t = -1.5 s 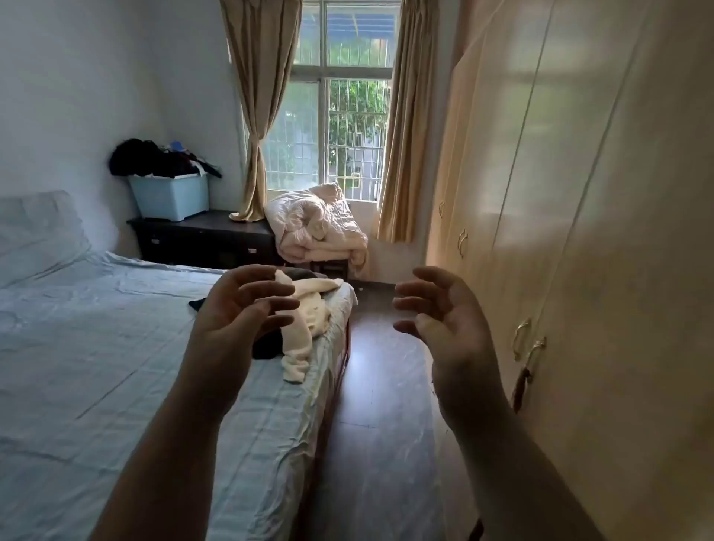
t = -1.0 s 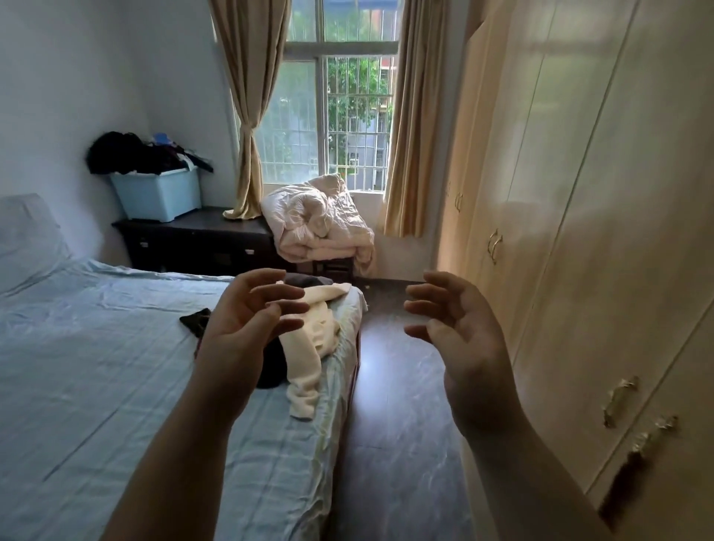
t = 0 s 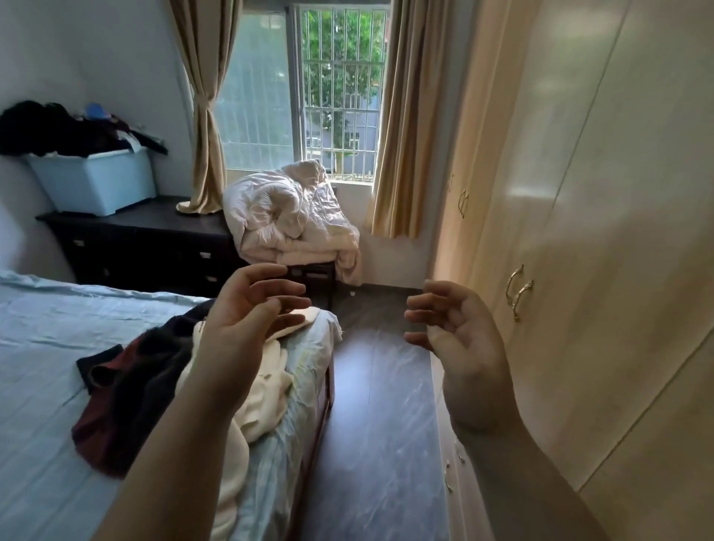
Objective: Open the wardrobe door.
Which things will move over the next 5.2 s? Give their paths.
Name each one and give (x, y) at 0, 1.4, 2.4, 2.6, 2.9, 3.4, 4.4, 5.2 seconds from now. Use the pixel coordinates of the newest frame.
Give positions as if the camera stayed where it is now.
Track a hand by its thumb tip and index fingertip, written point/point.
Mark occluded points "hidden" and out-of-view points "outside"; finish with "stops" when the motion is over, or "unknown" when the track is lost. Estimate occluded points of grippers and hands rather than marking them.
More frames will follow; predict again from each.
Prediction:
wooden wardrobe door (left-hinged): (461, 151) (461, 151) (461, 151) (461, 151) (461, 151) (461, 151) (433, 168) (436, 170)
left hand: (273, 306)/(286, 275) (379, 178)/(381, 171) (422, 176)/(428, 171) (433, 174)/(440, 169) (446, 181)/(452, 177) (451, 190)/(459, 190) (397, 186)/(401, 179) (387, 174)/(389, 166)
right hand: (433, 330)/(424, 291) (418, 183)/(416, 176) (441, 185)/(443, 179) (449, 182)/(451, 176) (452, 187)/(455, 180) (441, 196)/(447, 191) (398, 187)/(401, 181) (388, 185)/(391, 178)

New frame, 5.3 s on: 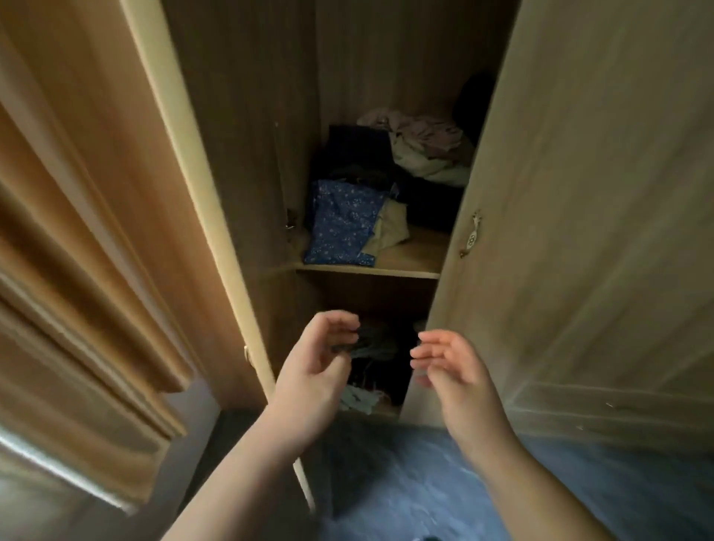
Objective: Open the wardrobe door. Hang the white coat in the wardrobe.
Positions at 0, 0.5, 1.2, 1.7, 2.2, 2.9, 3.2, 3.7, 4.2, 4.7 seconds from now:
wooden wardrobe door (right-hinged): (575, 201) (575, 201) (554, 202) outside (678, 466) stops
left hand: (338, 357)/(356, 324) (427, 257)/(434, 238) (437, 278)/(442, 258) (579, 363)/(609, 347) (712, 388)/outside outside unknown
right hand: (430, 367)/(418, 340) (491, 264)/(487, 241) (491, 290)/(499, 266) (701, 392)/outside outside outside unknown

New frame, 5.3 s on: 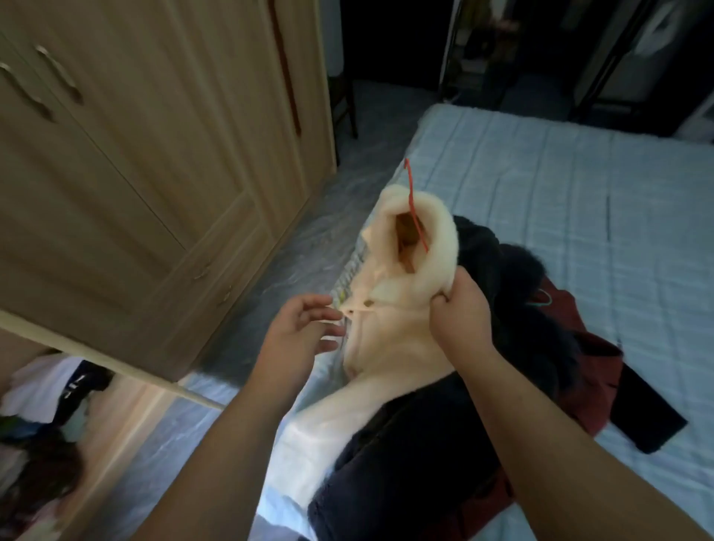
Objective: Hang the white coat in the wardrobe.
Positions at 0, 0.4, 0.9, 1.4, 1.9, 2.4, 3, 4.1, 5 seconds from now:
white coat on a red hanger: (390, 329) (405, 282) (418, 261) (446, 281) (458, 207) (471, 221) (476, 218) (16, 395) outside
left hand: (323, 330)/(331, 305) (237, 178)/(248, 135) outside unknown
right hand: (440, 294)/(431, 283) (494, 180)/(480, 153) unknown

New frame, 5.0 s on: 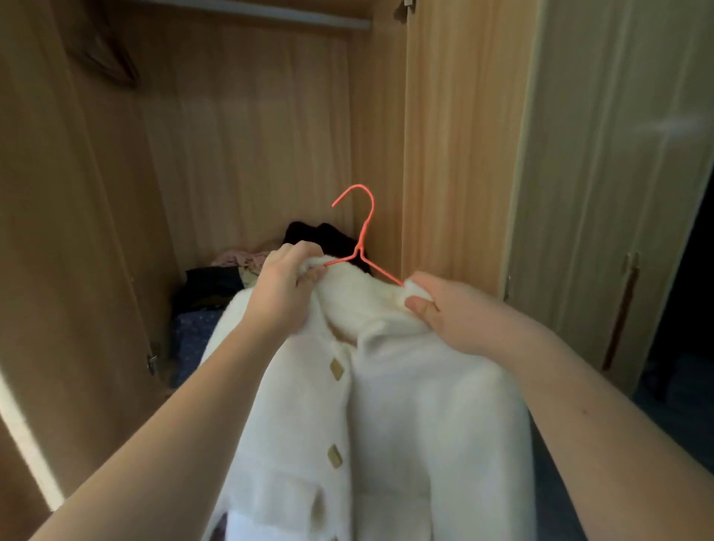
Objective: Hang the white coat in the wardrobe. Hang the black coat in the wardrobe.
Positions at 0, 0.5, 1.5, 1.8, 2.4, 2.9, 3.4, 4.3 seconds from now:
white coat on a red hanger: (368, 424) (352, 283) (325, 154) (335, 135) (347, 119) (343, 135) (336, 155) hidden
left hand: (318, 269)/(320, 256) (308, 185)/(306, 169) (280, 89)/(282, 77) (288, 78)/(290, 67) (297, 67)/(300, 56) (300, 91)/(302, 80) (334, 135)/(333, 122) (544, 309)/(556, 288)
right hand: (405, 298)/(413, 298) (378, 192)/(384, 193) (350, 82)/(355, 84) (357, 61)/(359, 58) (362, 51)/(363, 39) (360, 72)/(361, 51) (368, 122)/(369, 104) (657, 383)/(651, 343)

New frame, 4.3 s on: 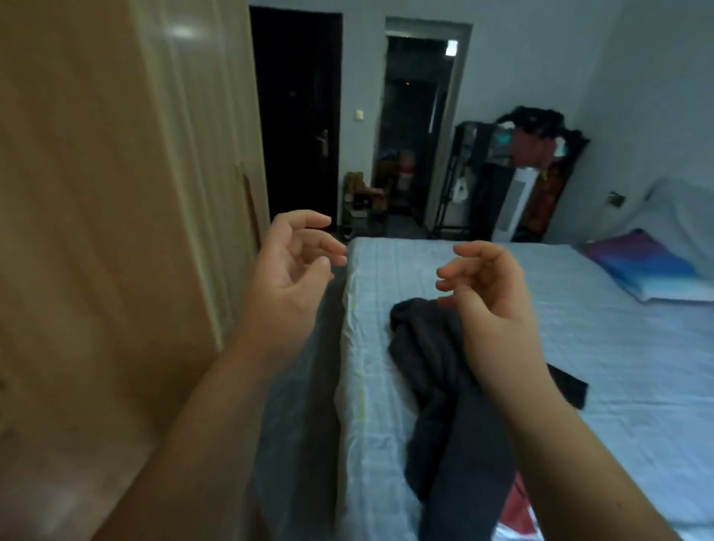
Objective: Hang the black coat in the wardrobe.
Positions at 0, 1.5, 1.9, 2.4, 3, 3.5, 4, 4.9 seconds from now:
black fur-collared coat on a teal hanger: (457, 413) (457, 413) (459, 406) (448, 422) (451, 410) (484, 384) (534, 313) (555, 250)
left hand: (324, 263)/(330, 227) (479, 308)/(487, 295) (480, 318)/(486, 307) (478, 328)/(482, 319) (470, 327)/(474, 319) (483, 298)/(489, 287) (506, 234)/(508, 210) (543, 178)/(544, 171)
right hand: (462, 292)/(455, 256) (542, 334)/(538, 323) (497, 353)/(510, 352) (497, 373)/(499, 364) (490, 350)/(491, 348) (532, 330)/(530, 330) (575, 265)/(572, 268) (608, 175)/(604, 163)

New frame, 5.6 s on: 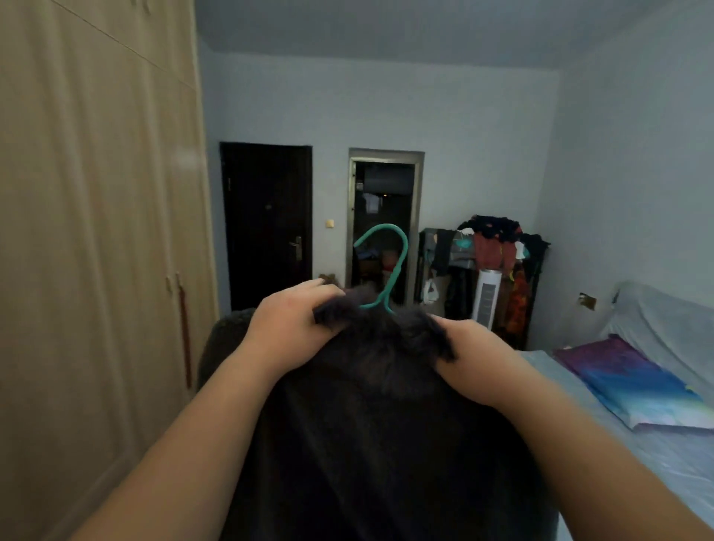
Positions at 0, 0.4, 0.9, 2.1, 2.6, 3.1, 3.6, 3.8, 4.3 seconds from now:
black fur-collared coat on a teal hanger: (379, 435) (285, 508) outside hidden hidden hidden outside hidden hidden
left hand: (349, 317)/(350, 305) (206, 399)/(199, 382) unknown
right hand: (419, 343)/(403, 328) (329, 419)/(313, 408) outside unknown

